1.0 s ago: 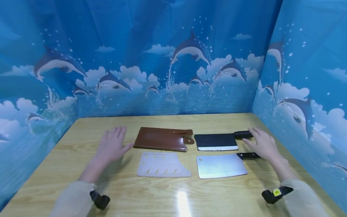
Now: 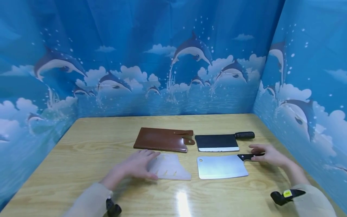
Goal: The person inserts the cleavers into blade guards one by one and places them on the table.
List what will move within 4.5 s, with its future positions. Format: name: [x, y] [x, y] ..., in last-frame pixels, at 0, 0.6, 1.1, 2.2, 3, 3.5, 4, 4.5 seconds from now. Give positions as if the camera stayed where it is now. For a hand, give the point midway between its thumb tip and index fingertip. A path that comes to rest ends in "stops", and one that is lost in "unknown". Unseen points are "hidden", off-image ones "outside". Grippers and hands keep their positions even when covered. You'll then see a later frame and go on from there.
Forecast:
translucent white plastic blade guard: [163, 167] [162, 167] [162, 167] [157, 160] stops
silver cleaver with black riveted handle: [227, 166] [227, 167] [227, 167] [224, 164] [209, 144] [208, 145] stops
left hand: [159, 165] [159, 168] [158, 167] [150, 161] [153, 158] stops
right hand: [250, 153] [247, 158] [247, 160] [246, 159] [235, 144] [233, 144] [233, 144] [228, 144]

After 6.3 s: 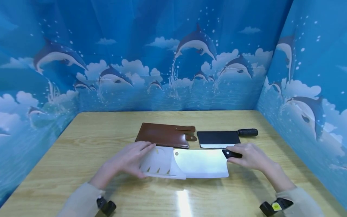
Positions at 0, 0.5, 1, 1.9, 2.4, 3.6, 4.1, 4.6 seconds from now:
translucent white plastic blade guard: [159, 162] [159, 165] [158, 165] [159, 163] [166, 165] [177, 164] [179, 165] [178, 160]
silver cleaver with black riveted handle: [208, 163] [208, 166] [207, 167] [208, 167] [202, 165] [188, 161] [189, 164] [187, 158]
left hand: [150, 160] [153, 163] [152, 163] [152, 162] [159, 162] [171, 162] [170, 164] [170, 159]
right hand: [225, 155] [226, 157] [225, 159] [227, 158] [221, 158] [203, 156] [207, 157] [223, 151]

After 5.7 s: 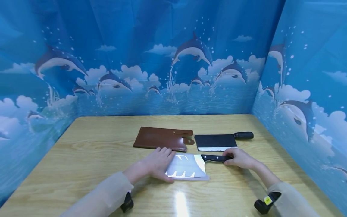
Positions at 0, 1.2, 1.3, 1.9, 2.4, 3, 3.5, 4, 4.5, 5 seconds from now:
brown leather blade sheath: [163, 139] [163, 139] [163, 139] [163, 139] [163, 140] [163, 140] [162, 140] [156, 137] [150, 143] [156, 143]
left hand: [175, 167] [153, 144] [151, 141] [153, 138] [156, 140] [156, 140] [155, 141] [148, 139] [141, 144] [146, 144]
right hand: [223, 161] [238, 141] [242, 138] [247, 133] [244, 135] [243, 138] [239, 140] [237, 142] [240, 144] [238, 141]

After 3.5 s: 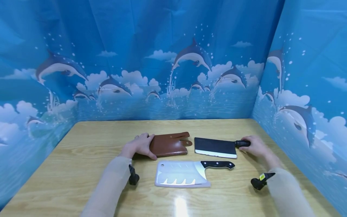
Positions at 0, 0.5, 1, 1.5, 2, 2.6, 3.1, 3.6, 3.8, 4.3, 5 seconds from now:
brown leather blade sheath: [162, 145] [156, 142] [150, 147] [155, 148] [158, 150] [158, 152] [157, 152] [163, 152] [164, 152] [169, 154] [171, 156]
black-bladed cleaver: [218, 147] [218, 148] [219, 149] [217, 148] [212, 149] [210, 151] [209, 151] [205, 152] [202, 153] [198, 154] [200, 155]
left hand: [155, 145] [148, 143] [141, 149] [146, 149] [148, 151] [148, 153] [147, 152] [152, 152] [155, 153] [158, 155] [160, 156]
right hand: [240, 145] [238, 146] [240, 148] [239, 146] [234, 144] [233, 144] [232, 144] [227, 147] [224, 148] [214, 148] [214, 147]

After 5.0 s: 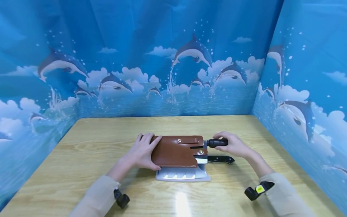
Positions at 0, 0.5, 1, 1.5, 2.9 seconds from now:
brown leather blade sheath: [171, 151] [174, 152] [175, 151] [173, 151] [188, 138]
black-bladed cleaver: [200, 150] [211, 141] [212, 140] [210, 140] [220, 129]
left hand: [161, 152] [164, 152] [163, 152] [162, 153] [178, 139]
right hand: [214, 143] [211, 140] [209, 140] [208, 141] [219, 128]

